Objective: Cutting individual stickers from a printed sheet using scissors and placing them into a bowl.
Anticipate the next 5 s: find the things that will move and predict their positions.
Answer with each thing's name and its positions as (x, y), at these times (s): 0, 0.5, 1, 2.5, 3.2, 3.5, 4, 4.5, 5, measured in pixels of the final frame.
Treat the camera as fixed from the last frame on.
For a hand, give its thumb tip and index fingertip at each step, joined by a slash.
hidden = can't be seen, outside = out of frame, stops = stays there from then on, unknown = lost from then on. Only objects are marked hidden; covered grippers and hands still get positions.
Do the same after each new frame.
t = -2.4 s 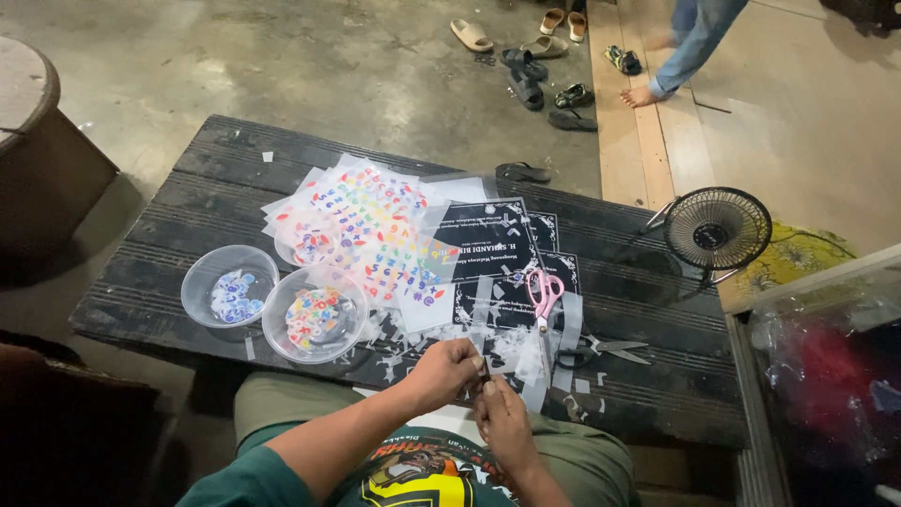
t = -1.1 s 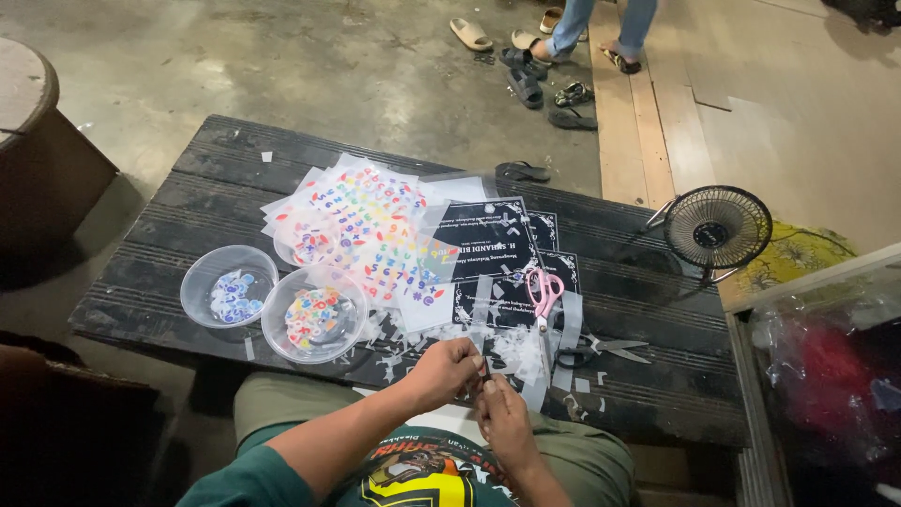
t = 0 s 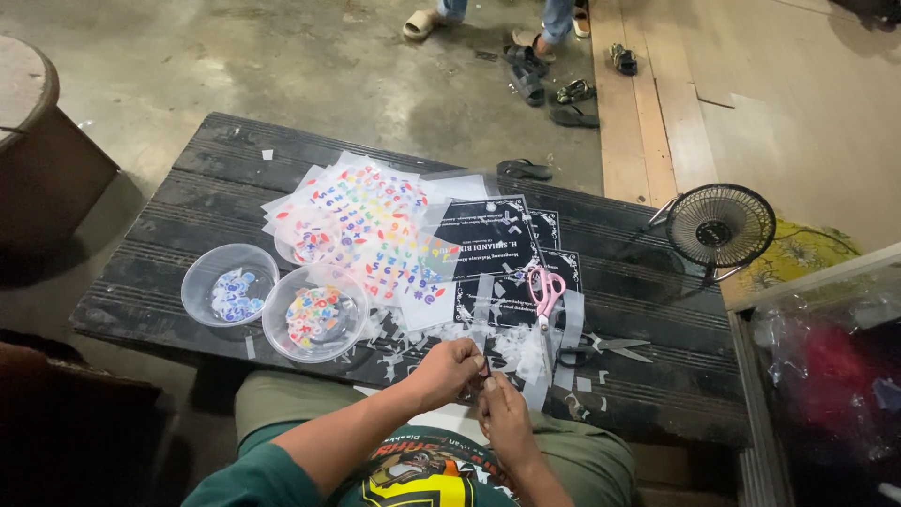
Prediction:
dark-handled scissors: (487, 377) (487, 372) (483, 365) (535, 410) (538, 397) (526, 409) (527, 403) (493, 383) (493, 362)
small translucent sticker piece: (481, 362) (482, 359) (480, 350) (339, 315) hidden hidden hidden hidden hidden
left hand: (482, 360)/(475, 373) (481, 358)/(474, 371) (477, 347)/(471, 358) (348, 317)/(348, 328) (362, 312)/(337, 293) (462, 384)/(470, 350) (457, 360)/(458, 348) (466, 380)/(463, 371) (468, 363)/(467, 364)
right hand: (487, 378)/(484, 401) (488, 371)/(484, 399) (483, 358)/(481, 382) (546, 392)/(534, 385) (530, 383)/(530, 404) (535, 390)/(519, 380) (524, 392)/(513, 382) (472, 376)/(476, 391) (469, 362)/(468, 370)

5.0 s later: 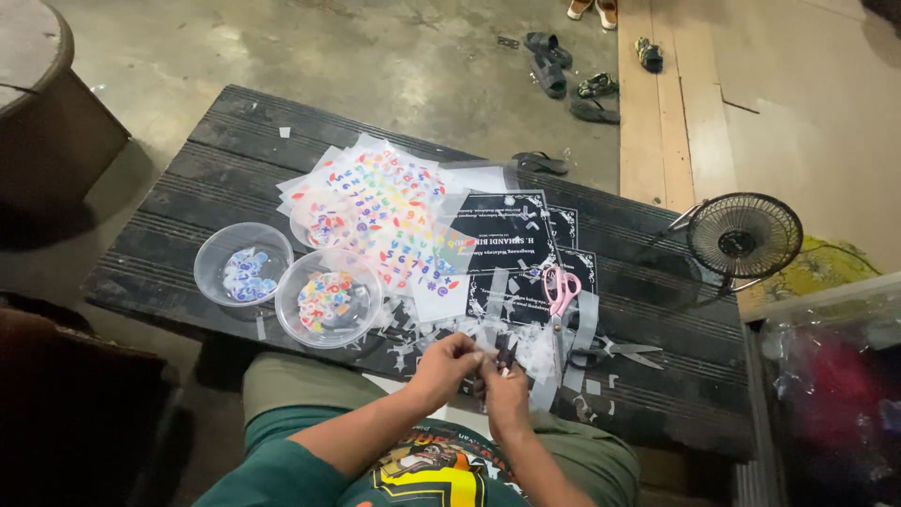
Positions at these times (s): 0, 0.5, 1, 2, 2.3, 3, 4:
dark-handled scissors: (505, 358) (490, 378) (494, 377) (490, 376) stops
small translucent sticker piece with red print: (481, 356) (469, 345) (464, 339) (470, 341) (475, 341) (476, 342) (481, 350)
left hand: (480, 357)/(479, 358) (467, 341)/(459, 340) (462, 335)/(455, 335) (466, 338)/(464, 339) (470, 337)/(466, 342) (474, 340)/(467, 340) (483, 350)/(476, 352)
right hand: (482, 356)/(480, 364) (489, 373)/(473, 374) (507, 366)/(480, 361) (496, 373)/(475, 380) (492, 376)/(475, 383) (485, 378)/(473, 389) (490, 368)/(480, 390)

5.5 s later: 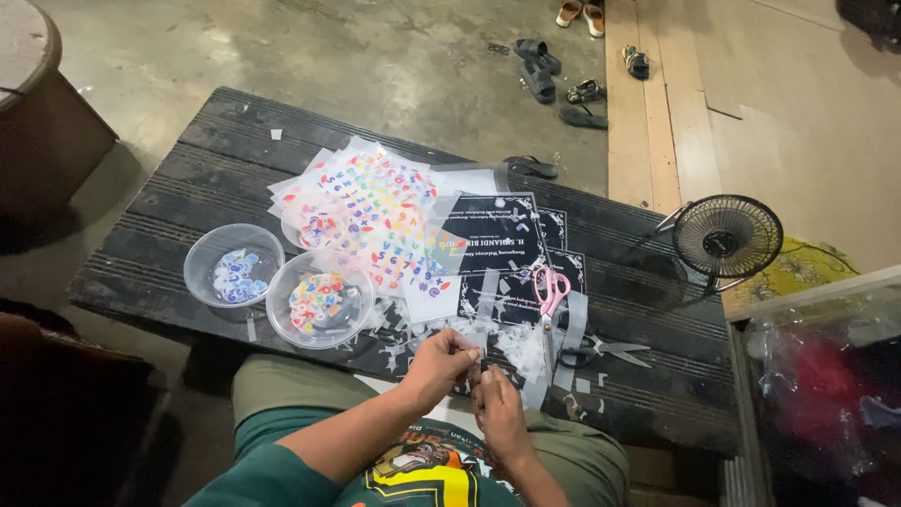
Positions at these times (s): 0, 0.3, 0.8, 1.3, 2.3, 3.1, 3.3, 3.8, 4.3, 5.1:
right hand: (485, 371)/(470, 383) (485, 372)/(473, 368) (484, 372)/(472, 388) (483, 372)/(477, 391) (488, 371)/(482, 393) (490, 371)/(485, 394) (490, 372)/(479, 387) (486, 368)/(481, 393) stops

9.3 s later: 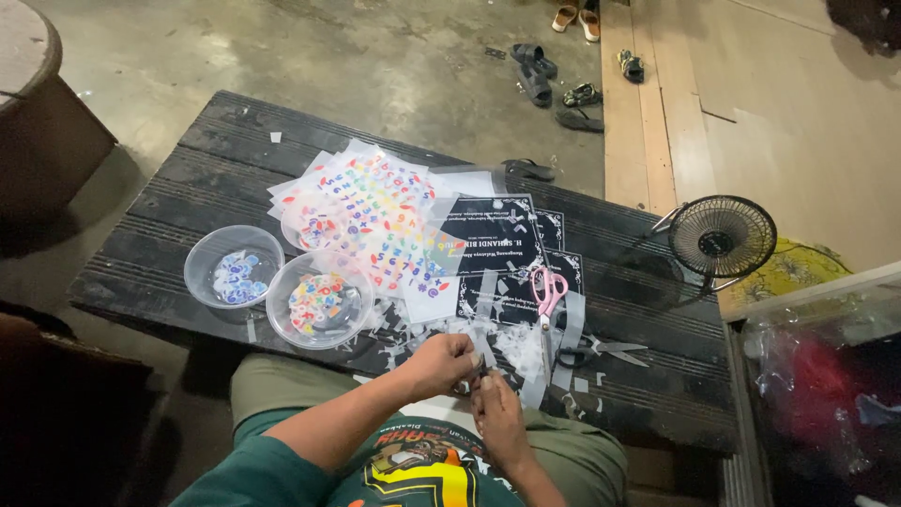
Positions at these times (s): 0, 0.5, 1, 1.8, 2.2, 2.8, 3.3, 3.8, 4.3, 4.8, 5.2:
right hand: (486, 378)/(477, 399) (483, 378)/(470, 397) (495, 378)/(495, 370) (488, 378)/(482, 403) stops

